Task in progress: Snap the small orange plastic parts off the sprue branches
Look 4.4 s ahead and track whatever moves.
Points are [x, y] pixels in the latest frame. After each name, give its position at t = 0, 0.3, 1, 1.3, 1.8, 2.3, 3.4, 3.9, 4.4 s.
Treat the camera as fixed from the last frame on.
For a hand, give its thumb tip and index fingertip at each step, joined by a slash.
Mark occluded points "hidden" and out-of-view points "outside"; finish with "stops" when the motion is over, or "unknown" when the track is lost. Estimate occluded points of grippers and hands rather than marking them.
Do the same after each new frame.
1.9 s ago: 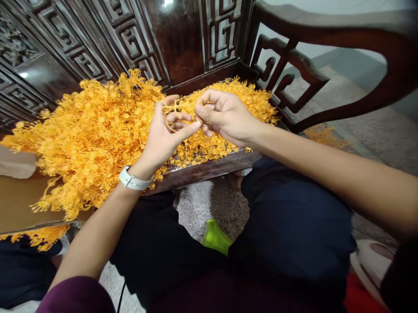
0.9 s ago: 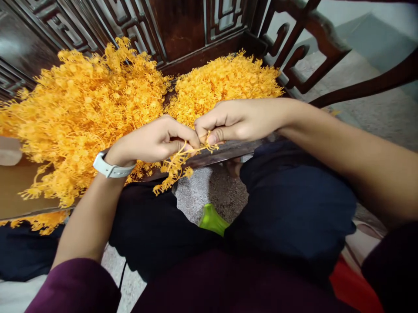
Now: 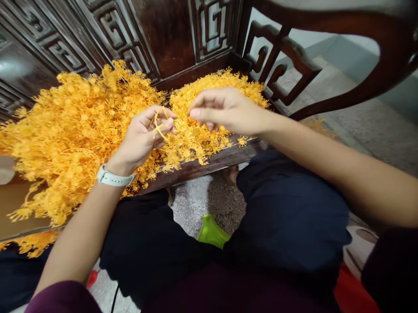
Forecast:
orange plastic sprue branch: [163, 130] [176, 132] [157, 133] [140, 128] [154, 131] [154, 122] [127, 55] [85, 45] [80, 55]
small orange plastic floret: hidden hidden [198, 85] outside hidden hidden hidden hidden hidden
left hand: [178, 122]/[173, 120] [183, 127]/[177, 122] [176, 120]/[162, 136] [145, 112]/[148, 129] [149, 96]/[158, 98] [151, 94]/[157, 92] [112, 29]/[112, 38] [70, 13]/[53, 4] outside/[57, 21]
right hand: [187, 117]/[197, 115] [187, 134]/[198, 126] [191, 82]/[206, 86] unknown

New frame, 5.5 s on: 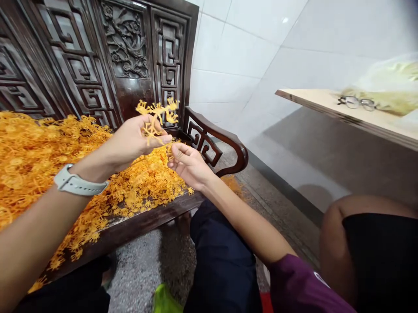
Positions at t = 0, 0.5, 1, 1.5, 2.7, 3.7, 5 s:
orange plastic sprue branch: [155, 122] [163, 135] [146, 124] [150, 130] [156, 131] [124, 111] [120, 90]
left hand: [175, 141]/[164, 134] [171, 144]/[167, 146] [153, 132]/[146, 142] [161, 140]/[154, 144] [165, 138]/[162, 144] [139, 113]/[135, 115] [131, 89]/[131, 105]
right hand: [169, 147]/[171, 149] [166, 151]/[171, 150] [165, 150]/[168, 146] [159, 151]/[161, 153] [169, 140]/[173, 146] [165, 153]/[169, 146] [195, 141]/[197, 145]

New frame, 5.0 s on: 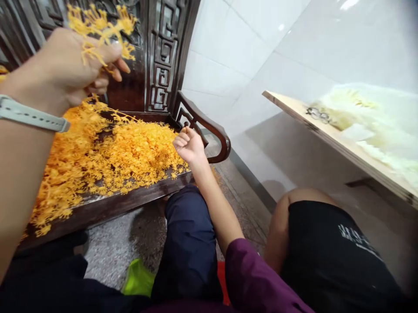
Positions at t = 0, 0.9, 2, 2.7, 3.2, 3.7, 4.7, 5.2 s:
orange plastic sprue branch: [103, 42] [184, 62] [139, 161] [131, 175] [19, 115] [71, 155] [92, 169] [81, 180]
small orange plastic floret: hidden hidden hidden [147, 175] [118, 215] hidden hidden hidden
left hand: [118, 44]/[117, 66] [204, 57]/[196, 89] [149, 162]/[123, 173] [135, 164]/[108, 180] [102, 146]/[88, 162] [99, 148]/[62, 174] [86, 166]/[41, 190] [99, 175]/[67, 198]
right hand: [183, 124]/[185, 128] [238, 138]/[236, 133] [155, 158]/[152, 158] [149, 174]/[145, 187] [116, 224]/[114, 221] [145, 145]/[151, 142] [144, 161]/[141, 162] [147, 150]/[154, 137]

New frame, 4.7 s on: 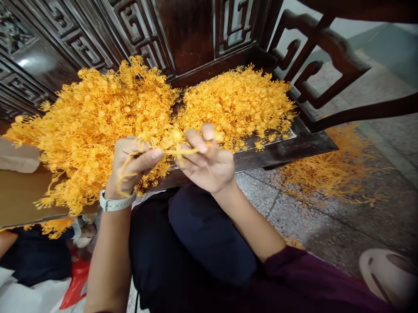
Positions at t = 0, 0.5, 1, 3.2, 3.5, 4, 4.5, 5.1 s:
orange plastic sprue branch: [160, 152] [158, 159] [171, 165] [176, 176] [178, 173] [188, 174] [180, 168] [183, 174]
small orange plastic floret: hidden hidden hidden hidden hidden [202, 153] [209, 151] [274, 118]
left hand: [154, 149]/[135, 168] [170, 154]/[153, 173] [193, 166]/[165, 174] [180, 170]/[167, 186] [191, 168]/[178, 181] [201, 174]/[191, 189] [197, 170]/[177, 186] [176, 177]/[165, 193]
right hand: [215, 138]/[212, 137] [220, 116]/[229, 94] [186, 147]/[193, 155] [365, 142]/[321, 111] [204, 130]/[206, 124] [197, 146]/[201, 156] [203, 145]/[213, 149] [271, 107]/[261, 116]

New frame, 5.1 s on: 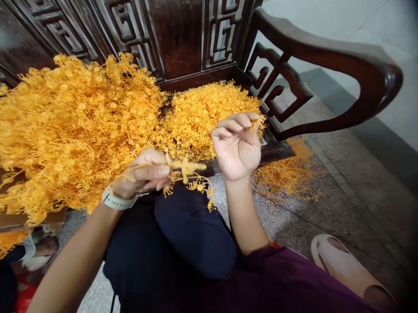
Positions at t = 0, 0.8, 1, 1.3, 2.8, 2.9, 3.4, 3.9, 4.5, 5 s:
orange plastic sprue branch: [178, 171] [154, 138] [150, 136] [142, 146] [177, 164] [178, 164] [171, 168] [169, 164] [175, 157] [194, 166]
left hand: [172, 173]/[158, 191] [144, 119]/[158, 107] [126, 114]/[153, 104] [104, 120]/[136, 106] [182, 159]/[170, 169] [181, 160]/[169, 170] [183, 156]/[157, 166] [170, 147]/[157, 160] [179, 145]/[169, 154] [185, 163]/[177, 166]
right hand: [255, 114]/[246, 122] [196, 138]/[197, 127] [189, 141]/[188, 136] [185, 144]/[184, 138] [202, 133]/[210, 146] [202, 133]/[210, 146] [215, 134]/[216, 144] [191, 152]/[189, 142] [221, 152]/[228, 145] [241, 157]/[251, 154]

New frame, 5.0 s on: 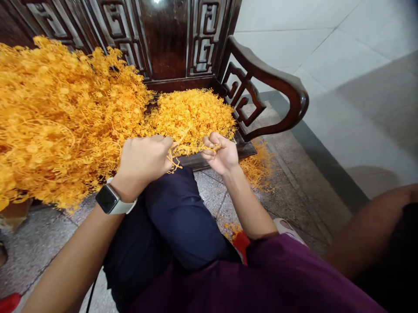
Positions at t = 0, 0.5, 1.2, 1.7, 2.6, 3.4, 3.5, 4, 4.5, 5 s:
orange plastic sprue branch: [175, 152] [129, 143] [131, 155] [130, 147] [114, 141] [142, 134] [140, 134] [163, 141] [179, 148] [129, 139]
small orange plastic floret: hidden hidden hidden hidden hidden hidden hidden hidden [195, 138] [212, 131]
left hand: [167, 148]/[160, 153] [132, 145]/[126, 157] [126, 150]/[116, 162] [132, 138]/[123, 155] [114, 125]/[109, 145] [152, 114]/[150, 125] [155, 120]/[150, 126] [164, 136]/[163, 130] [171, 140]/[170, 146] [134, 134]/[134, 144]
right hand: [213, 145]/[220, 143] [230, 138]/[236, 137] [182, 114]/[180, 113] [160, 109]/[153, 123] [243, 124]/[238, 130] [156, 136]/[160, 134] [157, 131]/[161, 130] [175, 129]/[173, 132] [182, 122]/[185, 142] [219, 117]/[213, 129]

